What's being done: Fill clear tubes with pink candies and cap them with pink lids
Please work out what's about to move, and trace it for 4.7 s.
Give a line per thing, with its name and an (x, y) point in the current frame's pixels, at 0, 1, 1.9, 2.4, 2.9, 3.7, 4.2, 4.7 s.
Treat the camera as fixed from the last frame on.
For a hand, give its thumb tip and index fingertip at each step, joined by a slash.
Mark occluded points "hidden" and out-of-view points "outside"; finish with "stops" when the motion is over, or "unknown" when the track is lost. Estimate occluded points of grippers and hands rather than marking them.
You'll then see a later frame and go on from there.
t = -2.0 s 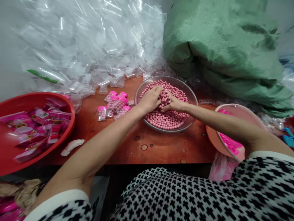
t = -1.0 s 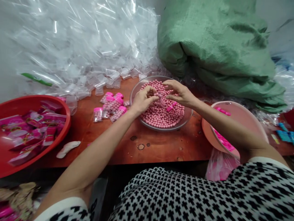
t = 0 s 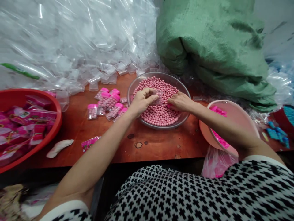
clear candy tube: (158, 96) (161, 103) (158, 98) (151, 97) (131, 100) (98, 104) hidden hidden
pink tube lid: (169, 105) (164, 100) (162, 95) (155, 92) (136, 94) (103, 98) hidden hidden
clear candy tube with pink lid: hidden hidden hidden hidden (156, 95) (153, 104) (115, 93) (114, 100)
left hand: (162, 97)/(158, 93) (165, 105)/(165, 103) (160, 98)/(162, 97) (154, 94)/(157, 91) unknown
right hand: (169, 105)/(170, 104) (164, 105)/(166, 103) (167, 89)/(161, 92) (151, 83)/(151, 91) (160, 102)/(158, 94) (146, 98)/(147, 101) (161, 92)/(162, 91) (214, 124)/(219, 108)

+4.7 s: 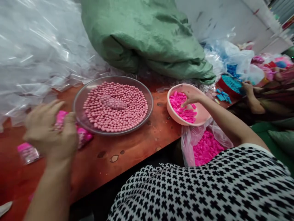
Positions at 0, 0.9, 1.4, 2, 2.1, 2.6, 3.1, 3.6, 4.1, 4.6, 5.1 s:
handful of pink lids: (178, 101) (171, 103) (156, 80) (106, 118) (110, 121) stops
clear candy tube: hidden hidden hidden hidden hidden (118, 107) (104, 116) (107, 118) (102, 113) (105, 112) (107, 114)
pink tube lid: hidden hidden hidden hidden hidden hidden hidden hidden hidden (129, 106) (107, 105)
right hand: (179, 107)/(179, 92) (165, 107)/(165, 97) (159, 86)/(158, 79) (130, 102)/(128, 101) (132, 108)/(132, 109) (138, 108)/(136, 108) (119, 108)/(116, 103) (115, 121)/(108, 118) (134, 103)/(133, 100) (127, 107)/(132, 102) (112, 112)/(113, 105)

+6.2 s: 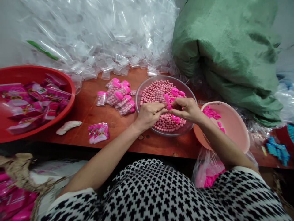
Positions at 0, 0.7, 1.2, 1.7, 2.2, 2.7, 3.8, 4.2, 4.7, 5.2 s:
clear candy tube: (166, 109) (163, 102) (161, 102) (130, 95) (102, 90) stops
pink tube lid: (168, 102) (166, 97) (162, 95) (133, 91) (108, 87) stops
pink tube lid: hidden hidden hidden hidden hidden hidden (183, 91) (178, 92) (179, 98) (175, 98)
left hand: (168, 110)/(171, 110) (165, 102)/(165, 99) (166, 100)/(161, 97) unknown
right hand: (168, 111)/(173, 112) (164, 111)/(164, 91) (158, 108)/(161, 90) (167, 97)/(168, 94) (165, 101)/(165, 95) (170, 107)/(170, 103) (178, 97)/(180, 93) (171, 103)/(175, 95) (175, 107)/(177, 105) (167, 106)/(170, 98)

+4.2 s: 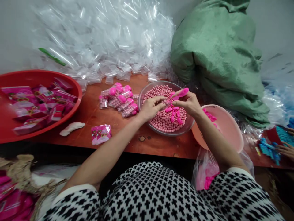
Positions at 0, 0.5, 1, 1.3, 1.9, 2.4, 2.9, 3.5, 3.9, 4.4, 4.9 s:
clear candy tube: (167, 103) (166, 102) (167, 103) (166, 100) (168, 104) (168, 101) (166, 107) (165, 101) (168, 107) (148, 89) hidden
pink tube lid: (177, 95) (179, 100) (175, 100) (175, 96) (173, 97) (171, 97) (168, 106) (167, 96) (171, 102) (151, 84) hidden
left hand: (166, 105)/(168, 100) (165, 104)/(167, 99) (167, 105)/(169, 101) (168, 102)/(168, 100) (170, 104)/(169, 103) (167, 104)/(169, 99) (167, 107)/(171, 106) (167, 100)/(168, 97) (167, 105)/(169, 101) (148, 88)/(148, 82) (137, 89)/(136, 81)
right hand: (172, 104)/(174, 97) (175, 108)/(177, 107) (168, 107)/(171, 100) (173, 101)/(174, 95) (169, 111)/(171, 105) (171, 103)/(170, 94) (169, 109)/(166, 107) (181, 102)/(175, 96) (170, 100)/(166, 105) (171, 88)/(168, 93) (163, 99)/(162, 97)

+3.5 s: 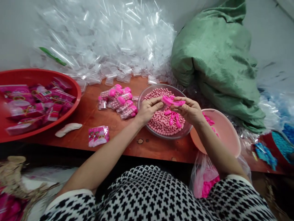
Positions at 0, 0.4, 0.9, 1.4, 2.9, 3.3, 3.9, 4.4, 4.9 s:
clear candy tube: (165, 104) (168, 110) (149, 92) hidden (120, 93) stops
pink tube lid: (167, 100) (171, 106) (152, 87) hidden (126, 91) stops
pink tube lid: hidden hidden hidden hidden hidden (171, 104) (166, 101) (171, 95) (163, 101)
left hand: (167, 104)/(168, 100) (166, 108)/(169, 105) (149, 91)/(148, 86) (137, 92)/(136, 83) (163, 101)/(163, 97) (164, 99)/(163, 98) (163, 98)/(164, 97) (165, 101)/(166, 99) (163, 106)/(165, 108)
right hand: (180, 106)/(175, 100) (170, 103)/(166, 108) (172, 92)/(168, 97) (162, 102)/(161, 100) (177, 106)/(175, 102) (171, 109)/(172, 107) (164, 102)/(165, 98) (169, 100)/(169, 93) (166, 107)/(167, 108)

